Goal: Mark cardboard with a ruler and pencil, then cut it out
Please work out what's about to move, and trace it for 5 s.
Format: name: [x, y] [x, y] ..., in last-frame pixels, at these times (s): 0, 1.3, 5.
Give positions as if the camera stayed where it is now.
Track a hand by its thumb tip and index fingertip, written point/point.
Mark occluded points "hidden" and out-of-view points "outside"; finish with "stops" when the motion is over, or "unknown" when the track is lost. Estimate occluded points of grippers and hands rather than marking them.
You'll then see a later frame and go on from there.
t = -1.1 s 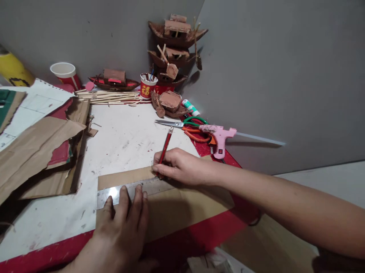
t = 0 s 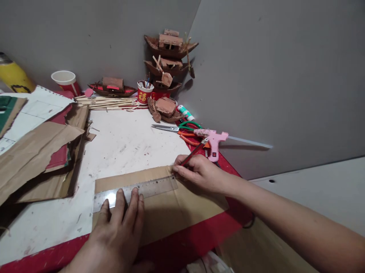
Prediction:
red pencil: [190, 155] [186, 212] [191, 184]
clear plastic ruler: [136, 193] [139, 203] [146, 193]
left hand: [143, 248]/[144, 201] [149, 240]/[148, 208] [141, 221]/[143, 201]
right hand: [172, 167]/[177, 177] [178, 207]/[166, 196] [184, 189]/[176, 177]

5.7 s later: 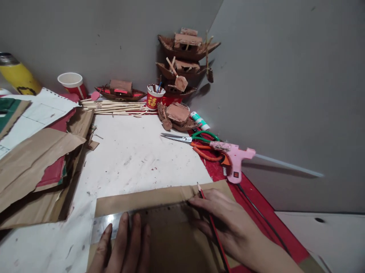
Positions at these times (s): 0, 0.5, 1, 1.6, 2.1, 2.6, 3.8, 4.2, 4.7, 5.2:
red pencil: [213, 225] [224, 223] [120, 183] [114, 188] [114, 185] [136, 182] [186, 189] [194, 189] [204, 190] [268, 220]
clear plastic ruler: [146, 220] [144, 222] [138, 223] [138, 225] [140, 223] [140, 221] [140, 219] stops
right hand: [199, 216]/[190, 202] [166, 231]/[145, 228] [93, 203]/[102, 211] [88, 215]/[100, 219] [100, 214]/[119, 213] [128, 206]/[143, 208] [172, 201]/[180, 213] [179, 199]/[190, 210] [185, 198]/[195, 211] [203, 201]/[190, 201]

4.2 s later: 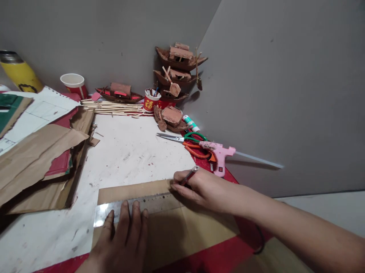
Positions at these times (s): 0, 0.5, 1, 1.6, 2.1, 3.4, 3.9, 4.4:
red pencil: [186, 178] [194, 179] [240, 194] [195, 222] [243, 213] [156, 209] [148, 196] [232, 190]
clear plastic ruler: [140, 208] [140, 208] [141, 207] [143, 212] [181, 157] [120, 222] [117, 213] [158, 223]
rectangular brown cardboard sheet: [164, 221] [164, 221] [164, 221] [164, 221] [161, 200] hidden hidden hidden
left hand: [155, 260]/[145, 214] [154, 261]/[145, 215] [150, 249]/[144, 215] [143, 246]/[145, 219] [118, 215]/[127, 199] unknown
right hand: [174, 187]/[182, 196] [179, 185]/[187, 197] [193, 186]/[183, 187] [185, 221]/[172, 207] [207, 185]/[204, 188] [174, 203]/[167, 215] [147, 200]/[147, 214] [199, 206]/[188, 200]

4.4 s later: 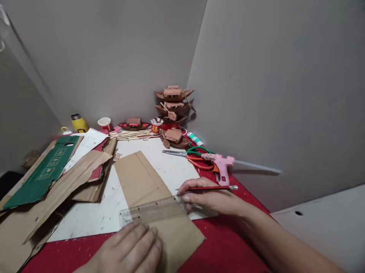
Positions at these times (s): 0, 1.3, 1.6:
red pencil: [210, 188] [202, 187] [201, 189]
clear plastic ruler: [155, 210] [162, 196] [161, 196]
right hand: [183, 199]/[180, 197] [180, 176]/[181, 171] [179, 177]/[180, 171]

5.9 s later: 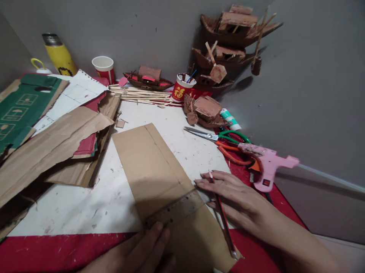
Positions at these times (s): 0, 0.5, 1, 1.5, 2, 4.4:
red pencil: [222, 213] [221, 212] [315, 213] [236, 185] [236, 188] [263, 198]
right hand: [216, 197]/[198, 184] [217, 197]/[197, 184] [240, 197]/[219, 179] [203, 186]/[197, 191] [202, 188]/[196, 192] [213, 189]/[205, 185]

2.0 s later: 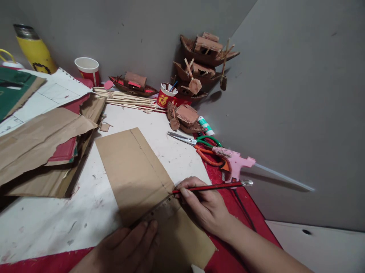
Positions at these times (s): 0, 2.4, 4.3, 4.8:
red pencil: [211, 187] [231, 195] [216, 193] [217, 192]
right hand: [183, 189]/[178, 194] [193, 190]/[186, 187] [188, 194]/[184, 199] [189, 195]/[186, 201]

